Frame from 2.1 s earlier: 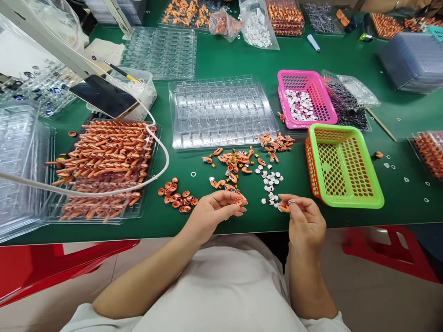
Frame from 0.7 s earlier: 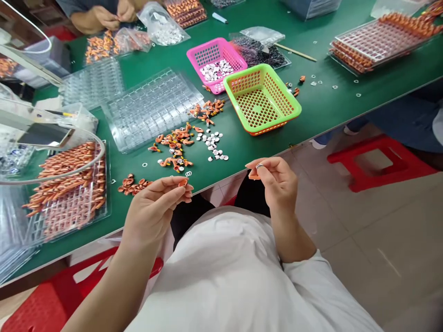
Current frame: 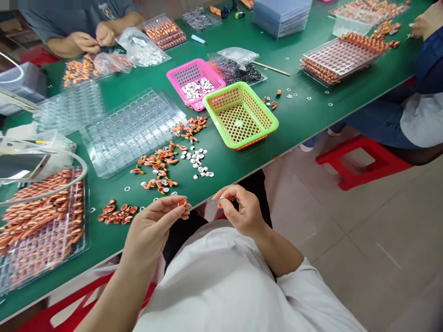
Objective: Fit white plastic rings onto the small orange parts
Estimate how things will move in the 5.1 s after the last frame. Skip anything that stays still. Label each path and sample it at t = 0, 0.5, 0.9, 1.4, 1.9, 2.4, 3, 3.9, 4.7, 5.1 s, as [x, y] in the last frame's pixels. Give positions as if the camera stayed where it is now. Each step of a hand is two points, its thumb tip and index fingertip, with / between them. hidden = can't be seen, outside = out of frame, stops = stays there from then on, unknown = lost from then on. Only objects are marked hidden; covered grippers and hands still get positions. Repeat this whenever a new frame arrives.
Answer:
small round orange cap: [182, 204] [168, 199] [155, 193] [158, 191] [160, 190] [164, 190] hidden hidden [168, 196] [170, 196]
orange hook-shaped plastic part: [221, 204] [168, 199] [160, 192] [169, 191] [173, 190] [177, 189] [176, 192] [165, 192] [172, 191] [174, 192]
left hand: [185, 206]/[183, 199] [171, 200]/[177, 193] [155, 195]/[161, 189] [157, 193]/[166, 184] [162, 191]/[167, 184] [167, 190]/[170, 185] [168, 194]/[172, 187] [164, 193]/[170, 187] [168, 198]/[174, 196] [169, 199]/[175, 198]
right hand: [222, 201]/[222, 204] [181, 205]/[163, 204] [166, 190]/[157, 192] [168, 186]/[170, 192] [172, 185]/[173, 190] [171, 186]/[176, 191] [169, 188]/[175, 191] [166, 187]/[167, 191] [168, 188]/[173, 186] [171, 189]/[174, 187]

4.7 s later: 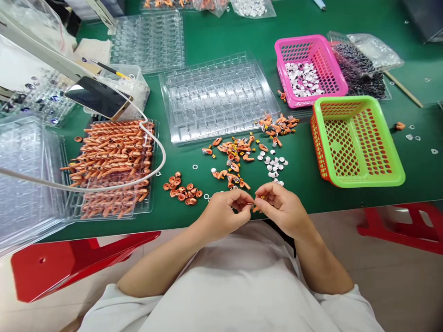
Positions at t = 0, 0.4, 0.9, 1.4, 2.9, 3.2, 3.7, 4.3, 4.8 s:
small round orange cap: [248, 205] [248, 205] [248, 211] [248, 204] [254, 201] [254, 201] [257, 194] stops
orange hook-shaped plastic part: [258, 205] [257, 205] [255, 213] [255, 204] [258, 202] [258, 202] [260, 201] stops
left hand: [248, 208]/[254, 208] [247, 207]/[254, 209] [245, 208]/[252, 210] [246, 204]/[252, 203] [254, 205]/[264, 201] [252, 206]/[262, 202] [255, 197]/[262, 192] [264, 200]/[266, 191] [262, 197]/[266, 192]
right hand: [256, 200]/[257, 197] [256, 201]/[257, 199] [255, 204]/[255, 203] [259, 204]/[256, 193] [266, 204]/[262, 201] [267, 203]/[260, 199] [266, 201]/[263, 198] [269, 199]/[266, 197] [267, 206]/[264, 205]

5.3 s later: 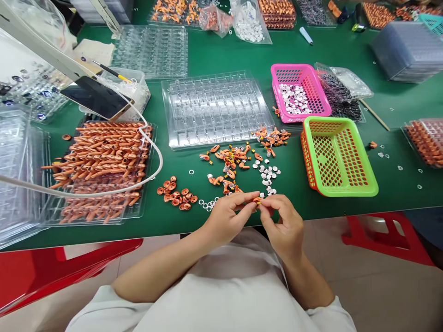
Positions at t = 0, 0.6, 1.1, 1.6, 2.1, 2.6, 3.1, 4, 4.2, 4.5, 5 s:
small round orange cap: [256, 200] [255, 208] [249, 205] [250, 207] [250, 206] [250, 206] [247, 201] [251, 198] stops
orange hook-shaped plastic part: [259, 205] [257, 214] [251, 212] [251, 213] [251, 213] [250, 211] [249, 207] [253, 204] stops
left hand: [255, 206]/[262, 195] [254, 212]/[263, 206] [250, 209]/[257, 202] [249, 209]/[257, 205] [250, 208]/[258, 202] [248, 210]/[256, 203] [248, 202]/[253, 197] [250, 202]/[255, 195] [250, 203]/[256, 196] stops
right hand: [263, 207]/[260, 205] [260, 208]/[260, 213] [256, 207]/[254, 210] [254, 209]/[255, 213] [255, 208]/[256, 211] [254, 209]/[253, 213] [258, 213]/[259, 204] [258, 210]/[255, 203] stops

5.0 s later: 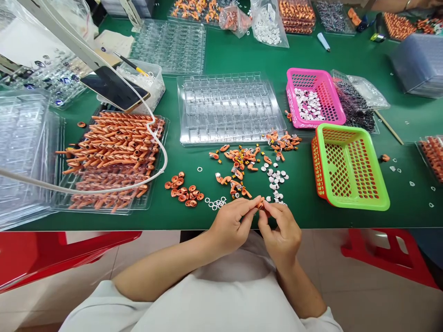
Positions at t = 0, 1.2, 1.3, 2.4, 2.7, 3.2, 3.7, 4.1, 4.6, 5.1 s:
small round orange cap: [260, 205] [264, 218] [264, 218] [262, 217] [262, 217] [258, 216] [259, 208] [259, 211] [259, 208] [261, 218]
orange hook-shaped plastic part: [262, 208] [260, 222] [260, 222] [260, 221] [261, 220] [258, 218] [258, 211] [258, 212] [258, 212] [261, 220]
left hand: [255, 210]/[267, 199] [256, 218]/[266, 221] [256, 218]/[266, 220] [254, 218]/[265, 220] [254, 220]/[266, 220] [251, 219]/[262, 220] [254, 211]/[261, 209] [263, 209]/[259, 208] [263, 215]/[257, 209] [260, 223]/[259, 219]
right hand: [263, 213]/[262, 204] [267, 221]/[262, 214] [266, 221]/[262, 214] [266, 223]/[261, 215] [264, 223]/[261, 215] [260, 222]/[257, 215] [263, 213]/[260, 208] [262, 215]/[257, 207] [266, 218]/[261, 210] [265, 223]/[264, 218]

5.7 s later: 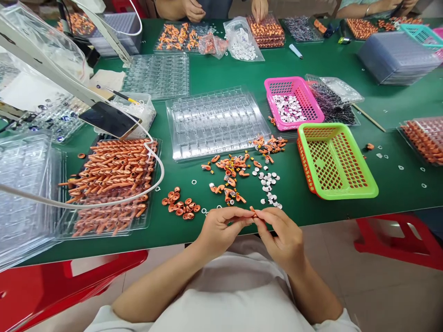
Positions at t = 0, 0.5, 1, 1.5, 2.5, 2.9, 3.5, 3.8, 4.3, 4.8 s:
orange hook-shaped plastic part: [253, 214] [253, 213] [248, 221] [247, 222] [246, 220] [246, 223] [244, 221] [245, 220] [245, 224] [250, 223]
left hand: [252, 220]/[256, 217] [256, 217]/[254, 215] [251, 211]/[249, 213] [250, 210]/[248, 213] [244, 204]/[245, 207] [246, 207]/[245, 210] [248, 210]/[247, 210] [247, 208]/[245, 211] [246, 211]/[245, 216] [255, 231]/[252, 210]
right hand: [261, 220]/[254, 214] [259, 219]/[254, 213] [255, 220]/[251, 214] [253, 218]/[251, 214] [249, 214]/[248, 205] [251, 215]/[248, 206] [252, 216]/[247, 206] [250, 216]/[248, 202] [251, 220]/[245, 209] [253, 226]/[246, 214]

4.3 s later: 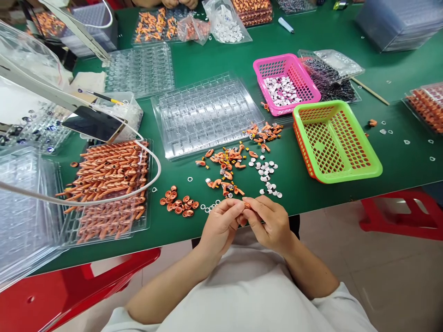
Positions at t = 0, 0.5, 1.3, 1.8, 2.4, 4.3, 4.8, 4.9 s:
small round orange cap: [245, 205] [247, 213] [243, 216] [243, 207] [245, 209] hidden hidden hidden
left hand: [243, 204]/[243, 208] [253, 222]/[249, 202] [252, 227]/[245, 203] [250, 219]/[246, 195] [242, 214]/[245, 213] [65, 215]/[73, 210] [71, 211]/[78, 204] [66, 213]/[72, 205]
right hand: [249, 211]/[241, 201] [251, 218]/[243, 207] [249, 223]/[242, 206] [249, 214]/[241, 202] [245, 215]/[240, 207] unknown

